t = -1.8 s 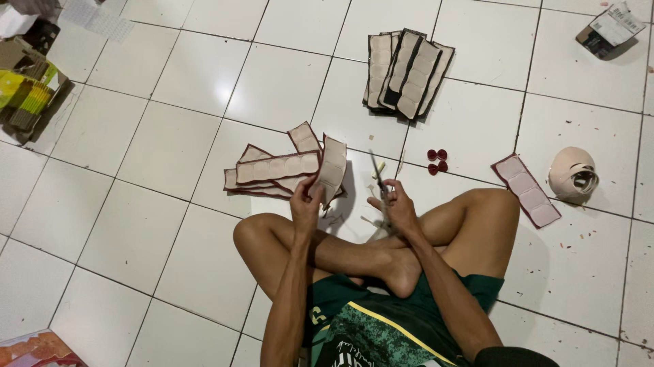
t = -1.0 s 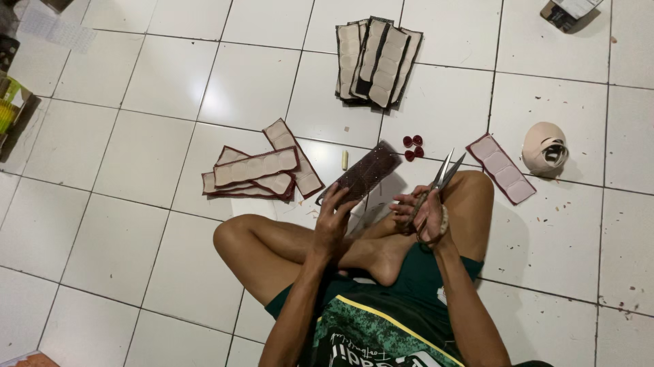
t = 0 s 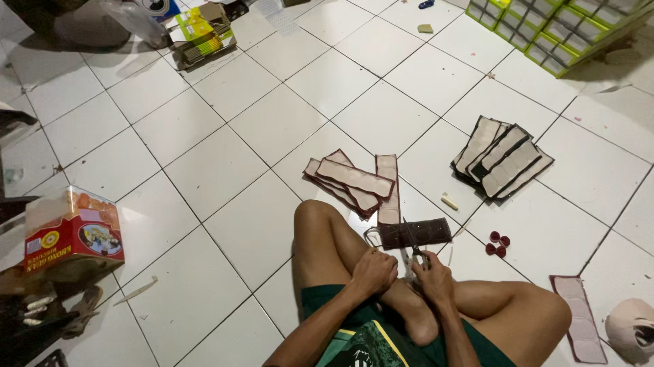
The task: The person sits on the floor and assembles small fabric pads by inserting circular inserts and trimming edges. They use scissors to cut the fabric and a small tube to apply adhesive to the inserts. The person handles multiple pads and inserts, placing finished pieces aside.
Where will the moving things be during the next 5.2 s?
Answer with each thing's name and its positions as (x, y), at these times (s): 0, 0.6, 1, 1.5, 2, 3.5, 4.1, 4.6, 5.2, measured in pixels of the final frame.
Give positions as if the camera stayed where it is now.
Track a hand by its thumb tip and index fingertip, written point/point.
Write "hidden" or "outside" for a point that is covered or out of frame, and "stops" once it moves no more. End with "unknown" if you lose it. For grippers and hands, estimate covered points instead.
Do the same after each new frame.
large scissors: (415, 250) (415, 252) (398, 249) (373, 248) (391, 245) (388, 229) (406, 215) (416, 214) (448, 246)
left hand: (401, 265)/(395, 265) (406, 268)/(406, 260) (394, 263)/(387, 243) (368, 271)/(367, 259) (329, 250)/(328, 233) (349, 228)/(339, 232) (357, 226)/(353, 228) (360, 211)/(360, 213) (397, 235)/(384, 223)
right hand: (409, 258)/(421, 247) (407, 261)/(421, 249) (394, 262)/(406, 248) (373, 264)/(381, 248) (384, 258)/(390, 245) (383, 241)/(394, 229) (386, 211)/(398, 208) (404, 209)/(412, 213) (442, 240)/(434, 250)

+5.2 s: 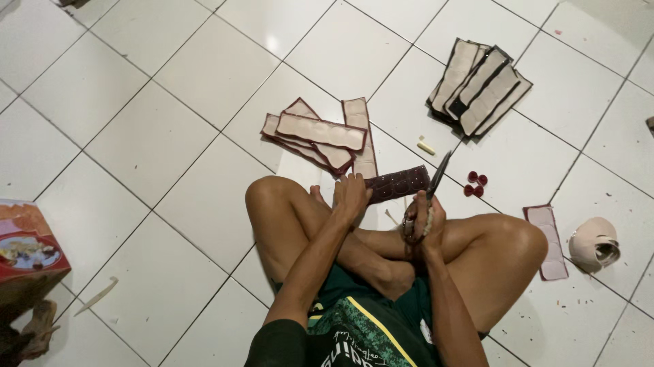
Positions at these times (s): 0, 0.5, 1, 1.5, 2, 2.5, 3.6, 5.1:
large scissors: (428, 195) (426, 201) (447, 208) (393, 232) (402, 230) (399, 234) (397, 229) (405, 224)
maroon and beige padded fabric piece: (394, 185) (400, 191) (431, 182) (396, 179) (398, 185) (404, 189) (394, 192) (397, 201)
left hand: (375, 188)/(360, 176) (392, 198)/(388, 189) (400, 190)/(397, 186) (390, 180)/(376, 171) (395, 192)/(386, 165) (395, 197)/(389, 171) (388, 193)/(388, 181) (403, 212)/(401, 197)
right hand: (422, 190)/(414, 200) (408, 198)/(405, 194) (417, 200)/(422, 210) (396, 250)/(376, 242) (400, 242)/(385, 230) (391, 243)/(389, 246) (396, 241)/(380, 241) (400, 235)/(387, 236)

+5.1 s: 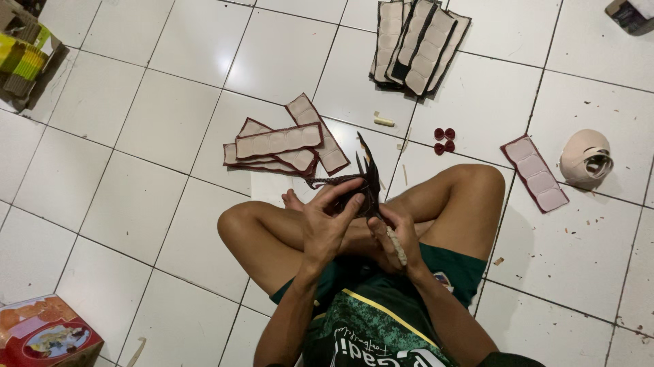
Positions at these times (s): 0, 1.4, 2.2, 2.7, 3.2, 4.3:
large scissors: (375, 207) (376, 208) (377, 206) (382, 209) (382, 206) (396, 208)
maroon and beige padded fabric piece: (356, 190) (354, 187) (349, 189) (350, 189) (353, 178) (363, 174)
left hand: (364, 198)/(359, 183) (357, 196)/(355, 179) (356, 195)/(360, 183) (358, 198)/(364, 186) (355, 188)/(355, 174) (374, 181)/(373, 164)
right hand: (370, 220)/(365, 223) (373, 219)/(372, 225) (377, 224)/(369, 213) (379, 226)/(375, 218) (375, 220)/(372, 221) (390, 224)/(384, 223)

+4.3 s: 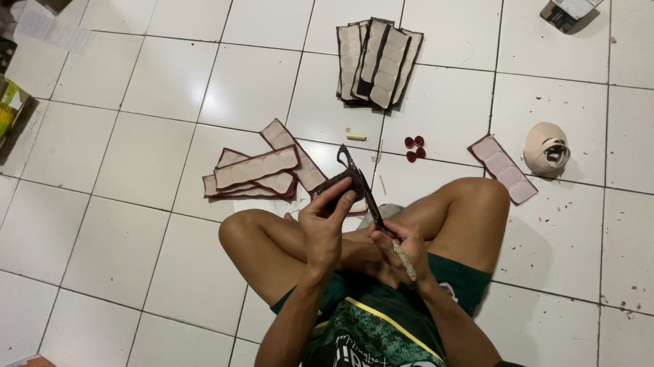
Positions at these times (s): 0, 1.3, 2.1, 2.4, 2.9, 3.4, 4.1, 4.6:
large scissors: (377, 218) (374, 213) (378, 215) (377, 215) (374, 214) (374, 203) (377, 209) (376, 214)
right hand: (373, 234)/(369, 234) (378, 231)/(359, 219) (375, 233)/(371, 235) (374, 233)/(371, 234) (367, 226)/(362, 226) (376, 223)/(366, 219) (376, 228)/(364, 219) (373, 233)/(370, 230)

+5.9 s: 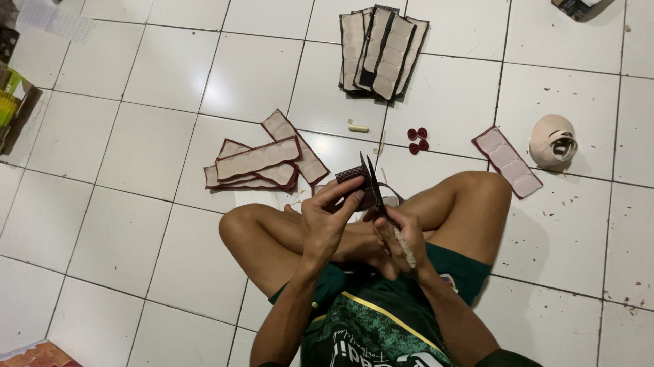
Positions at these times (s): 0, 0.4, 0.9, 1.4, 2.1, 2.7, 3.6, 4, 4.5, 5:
left hand: (360, 195)/(361, 178) (363, 197)/(364, 181) (357, 198)/(363, 181) (359, 200)/(367, 185) (356, 186)/(351, 170) (359, 185)/(355, 169) (358, 188)/(357, 171) (358, 191)/(359, 173) (356, 193)/(359, 176) (356, 183)/(353, 168)
right hand: (379, 222)/(368, 222) (380, 221)/(374, 224) (377, 228)/(374, 216) (379, 226)/(375, 219) (367, 217)/(365, 213) (372, 216)/(363, 209) (376, 223)/(371, 222) (374, 226)/(371, 219) (373, 226)/(374, 223) (371, 220)/(367, 215)

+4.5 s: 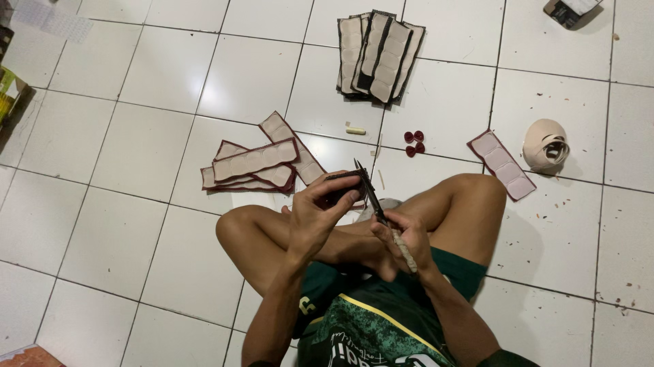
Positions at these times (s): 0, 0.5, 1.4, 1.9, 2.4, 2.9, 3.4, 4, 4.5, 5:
large scissors: (376, 207) (372, 200) (373, 199) (374, 201) (373, 204) (372, 205) (373, 206) (396, 195) (405, 178) (377, 196)
maroon and beige padded fabric piece: (343, 188) (343, 183) (343, 187) (344, 184) (339, 180) (338, 179) (337, 179) (352, 195) (364, 191) (357, 190)
left hand: (355, 194)/(357, 177) (355, 184)/(352, 169) (357, 191)/(358, 176) (356, 191)/(351, 167) (349, 188)/(342, 166) (347, 189)/(345, 166) (347, 190)/(345, 169) (337, 202)/(350, 199) (356, 194)/(357, 184) (350, 197)/(352, 188)
right hand: (371, 227)/(372, 224) (369, 220)/(365, 215) (367, 219)/(365, 208) (370, 220)/(368, 218) (367, 222)/(367, 218) (366, 224)/(364, 214) (365, 226)/(367, 221) (387, 204)/(377, 206) (373, 192)/(382, 181) (359, 192)/(367, 180)

